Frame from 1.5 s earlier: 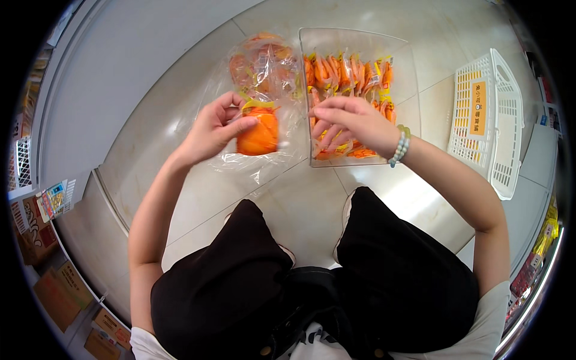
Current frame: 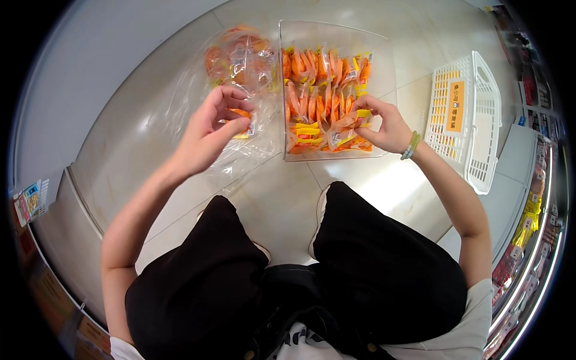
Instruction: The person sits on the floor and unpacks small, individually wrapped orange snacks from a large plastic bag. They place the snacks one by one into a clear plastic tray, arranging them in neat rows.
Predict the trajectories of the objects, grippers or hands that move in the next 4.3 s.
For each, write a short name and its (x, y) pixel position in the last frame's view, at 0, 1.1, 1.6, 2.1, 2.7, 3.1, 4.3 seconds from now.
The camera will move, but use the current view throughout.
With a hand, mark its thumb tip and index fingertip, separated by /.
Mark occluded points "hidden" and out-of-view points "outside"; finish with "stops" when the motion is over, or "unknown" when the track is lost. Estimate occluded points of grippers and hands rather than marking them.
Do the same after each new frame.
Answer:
orange snack packet: (347, 131) (329, 140) (331, 139) stops
orange snack packet: (239, 123) (239, 117) (240, 144) (311, 107) (304, 122) (310, 97) (306, 92)
left hand: (244, 120)/(245, 99) (242, 123)/(229, 98) (236, 138)/(241, 139) (254, 113)/(256, 129) (227, 107)/(218, 92) (221, 92)/(224, 91) (248, 83)/(228, 74)
right hand: (357, 130)/(356, 114) (344, 142)/(339, 132) (315, 165)/(297, 135) (321, 104)/(316, 97) (312, 104)/(310, 101) (328, 110)/(326, 115) (316, 134)/(311, 142)

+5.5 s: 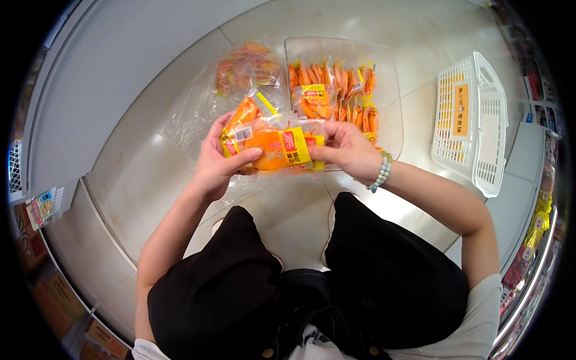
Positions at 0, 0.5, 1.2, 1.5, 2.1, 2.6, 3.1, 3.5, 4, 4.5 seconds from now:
large clear plastic bag: (225, 99) (225, 99) (225, 99) (225, 99) (225, 99) (231, 111) (231, 103) (240, 103) (247, 108) (228, 119)
orange snack packet: (301, 144) (354, 113) (365, 108) (371, 105) stops
orange snack packet: (270, 148) (277, 132) (352, 110) (343, 105) stops
orange snack packet: (245, 115) (242, 113) (257, 134) (280, 161) (346, 89) (301, 70) stops
left hand: (261, 148)/(242, 116) (255, 142)/(239, 115) (249, 134)/(250, 120) (276, 163)/(277, 131) (248, 144)/(253, 137) (240, 139)/(238, 112) (256, 71)/(263, 51) (259, 63)/(261, 49) (252, 66)/(255, 50) (237, 140)/(240, 132)
right hand: (307, 149)/(314, 149) (356, 100)/(355, 90) (361, 93)/(363, 90) (355, 92)/(353, 88) (358, 92)/(358, 94) (317, 76)/(332, 78) (373, 106)/(377, 110) (380, 120)/(383, 121) (377, 126)/(380, 128) (380, 119)/(381, 122)

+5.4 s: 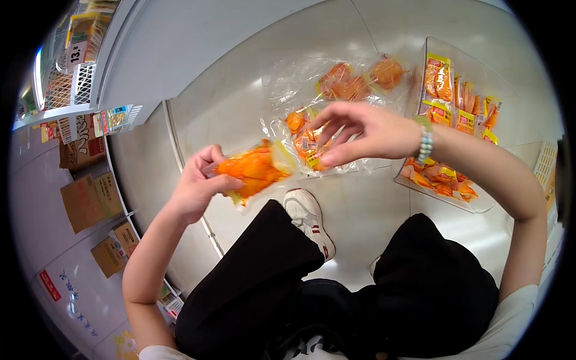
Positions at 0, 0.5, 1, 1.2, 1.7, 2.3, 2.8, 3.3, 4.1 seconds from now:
orange snack packet: (252, 169) (342, 144) (427, 139) (470, 98) (467, 93) stops
orange snack packet: (309, 142) (309, 142) (309, 142) (309, 142) (309, 142) (324, 133) (356, 137) (375, 145) (462, 132)
left hand: (241, 181)/(219, 172) (326, 171)/(315, 175) (267, 142)/(267, 139) (279, 139)/(278, 131) (284, 129)/(279, 129) (309, 139)/(292, 134) (344, 148)/(331, 136) (289, 149)/(277, 131) (444, 121)/(434, 103)
right hand: (327, 154)/(320, 136) (355, 142)/(346, 129) (439, 145)/(427, 139) (473, 113)/(466, 114) (468, 117)/(461, 134) (456, 122)/(447, 137) (445, 129)/(439, 141) (405, 164)/(400, 156) (482, 133)/(474, 112)

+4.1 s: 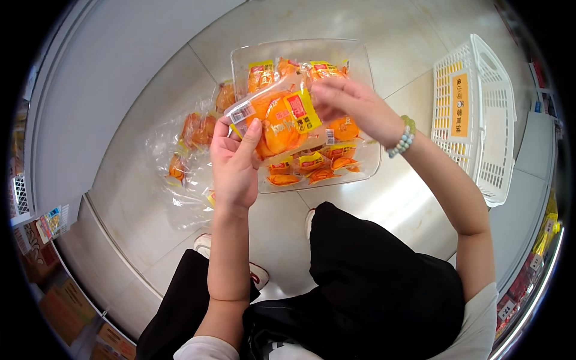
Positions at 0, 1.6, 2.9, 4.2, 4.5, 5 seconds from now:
large clear plastic bag: (187, 162) (187, 162) (187, 162) (200, 156) stops
orange snack packet: (277, 120) (335, 62) (335, 62) (316, 75) (311, 77) (311, 77)
orange snack packet: hidden (195, 153) (264, 83) hidden hidden hidden
orange snack packet: (177, 167) hidden (177, 170) (253, 86) stops
orange snack packet: (190, 130) (190, 130) (190, 130) (196, 131) (184, 174) (163, 183)
left hand: (256, 121)/(247, 109) (175, 167)/(176, 162) (195, 170)/(180, 161) (205, 146)/(202, 142) (176, 174)/(175, 178) (147, 195)/(142, 206)
right hand: (314, 105)/(308, 90) (287, 106)/(282, 128) (287, 87)/(289, 65) (323, 93)/(324, 62) (321, 101)/(316, 68) (284, 124)/(271, 87)

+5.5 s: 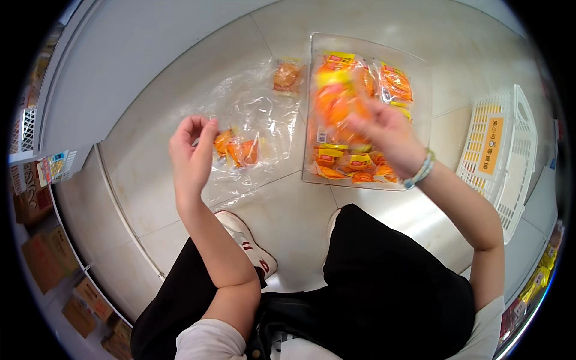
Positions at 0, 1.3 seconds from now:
orange snack packet: (340, 103) (373, 77)
orange snack packet: (239, 149) (164, 145)
left hand: (220, 128)/(221, 131) (179, 141)/(157, 141)
right hand: (350, 121)/(343, 110) (361, 130)/(356, 104)

